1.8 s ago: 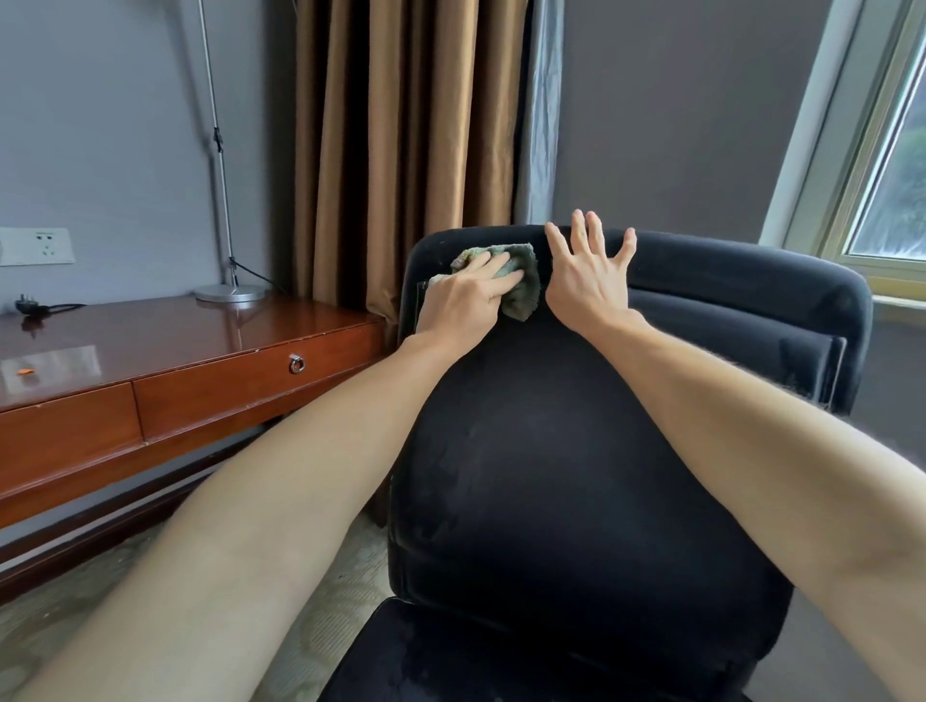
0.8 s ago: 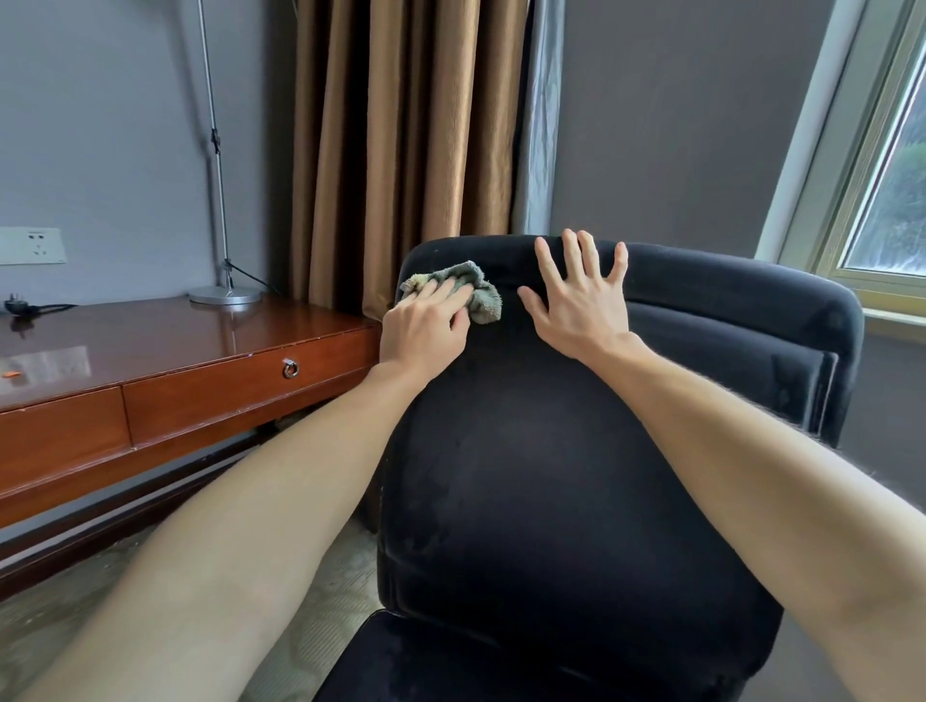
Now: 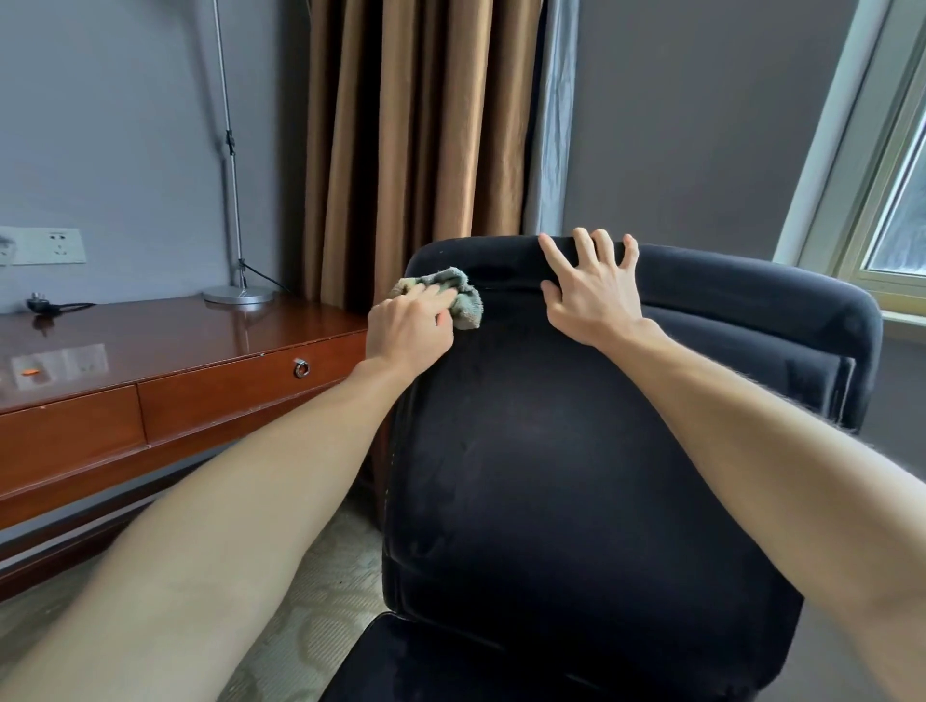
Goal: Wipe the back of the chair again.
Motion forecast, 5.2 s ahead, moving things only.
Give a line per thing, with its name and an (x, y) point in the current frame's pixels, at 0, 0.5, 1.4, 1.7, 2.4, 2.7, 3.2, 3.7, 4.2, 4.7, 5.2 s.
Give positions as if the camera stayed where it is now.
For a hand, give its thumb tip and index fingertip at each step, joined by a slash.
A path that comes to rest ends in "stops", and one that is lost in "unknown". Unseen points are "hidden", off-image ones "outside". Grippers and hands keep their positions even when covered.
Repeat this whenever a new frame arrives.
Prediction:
gray-green rag: (449, 294) (479, 297) (432, 374) (416, 452) (416, 468) (411, 544) (449, 503) (465, 543) (538, 572) (659, 692) (796, 607)
left hand: (436, 308)/(450, 289) (462, 311)/(482, 293) (421, 392)/(436, 367) (407, 475)/(418, 448) (394, 484)/(410, 454) (393, 548)/(412, 527) (423, 516)/(430, 482) (442, 547)/(452, 513) (516, 590)/(526, 530) outside/(639, 628) (753, 622)/(746, 533)
right hand: (550, 282)/(550, 234) (545, 283)/(543, 235) (490, 361)/(495, 309) (452, 427)/(448, 377) (471, 447)/(463, 398) (480, 455)/(473, 404) (490, 469)/(483, 415) (502, 520)/(490, 462) (548, 612)/(551, 546) outside/(661, 673) (833, 618)/(783, 592)

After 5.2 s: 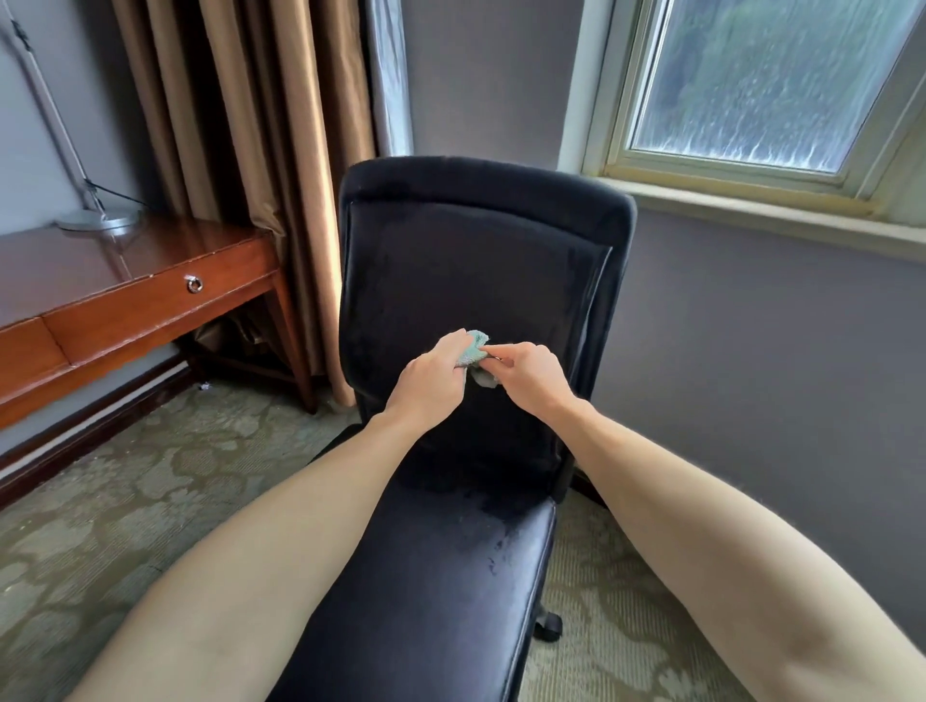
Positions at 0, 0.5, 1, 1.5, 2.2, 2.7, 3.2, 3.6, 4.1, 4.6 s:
gray-green rag: (477, 355) (480, 213) (371, 166) (362, 152) (484, 151) (483, 149) hidden hidden hidden hidden
left hand: (459, 365)/(462, 328) (451, 227)/(453, 188) (356, 175)/(363, 122) (333, 178)/(366, 108) (428, 165)/(441, 142) (434, 170)/(439, 161) (436, 170)/(444, 163) (433, 171)/(438, 161) (432, 169)/(442, 159) (404, 169)/(424, 142)
right hand: (485, 353)/(476, 350) (496, 201)/(482, 211) (391, 178)/(386, 171) (355, 151)/(366, 162) (492, 143)/(501, 136) (469, 177)/(468, 159) (549, 175)/(554, 169) (495, 180)/(493, 162) (599, 187)/(605, 181) (478, 161)/(483, 150)

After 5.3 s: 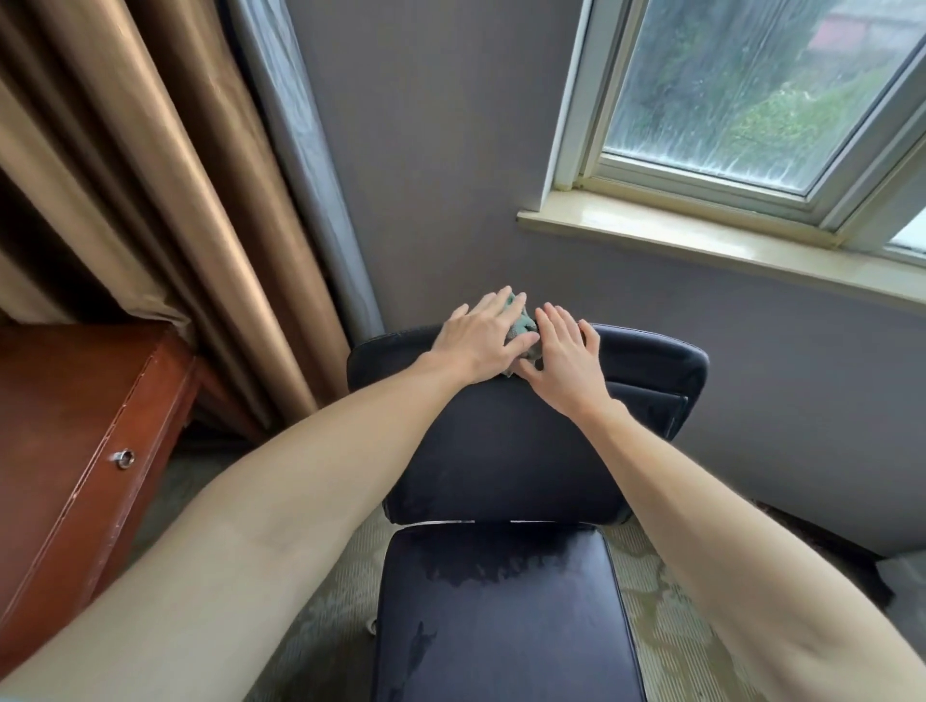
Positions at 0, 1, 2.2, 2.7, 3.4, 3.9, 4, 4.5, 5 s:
gray-green rag: (521, 331) (420, 347) (398, 350) (372, 364) (340, 374) (336, 392) (337, 398) (352, 421) (358, 428)
left hand: (531, 332)/(520, 291) (414, 353)/(417, 314) (381, 367)/(383, 337) (355, 380)/(359, 349) (338, 396)/(334, 359) (335, 413)/(326, 379) (336, 417)/(327, 385) (348, 440)/(334, 413) (352, 446)/(342, 416)
right hand: (517, 355)/(540, 307) (453, 359)/(447, 321) (449, 355)/(444, 321) (445, 356)/(439, 323) (371, 381)/(348, 345) (357, 383)/(342, 346) (351, 382)/(341, 345) (340, 388)/(345, 347) (352, 405)/(332, 370)

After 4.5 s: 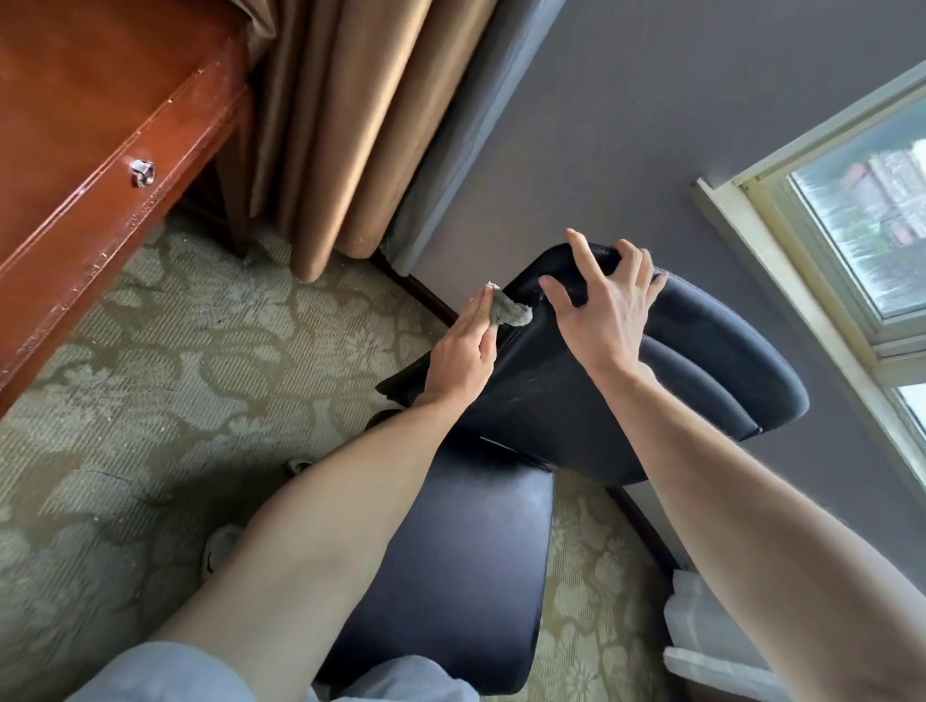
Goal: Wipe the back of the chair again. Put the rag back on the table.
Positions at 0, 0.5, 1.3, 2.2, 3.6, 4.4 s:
gray-green rag: (506, 308) (496, 316) (512, 292) (500, 364) hidden outside
left hand: (491, 325)/(487, 287) (480, 329)/(480, 291) (498, 303)/(502, 267) (488, 387)/(506, 324) unknown
right hand: (547, 275)/(573, 232) (537, 297)/(538, 248) (546, 297)/(549, 268) (518, 388)/(509, 353) unknown

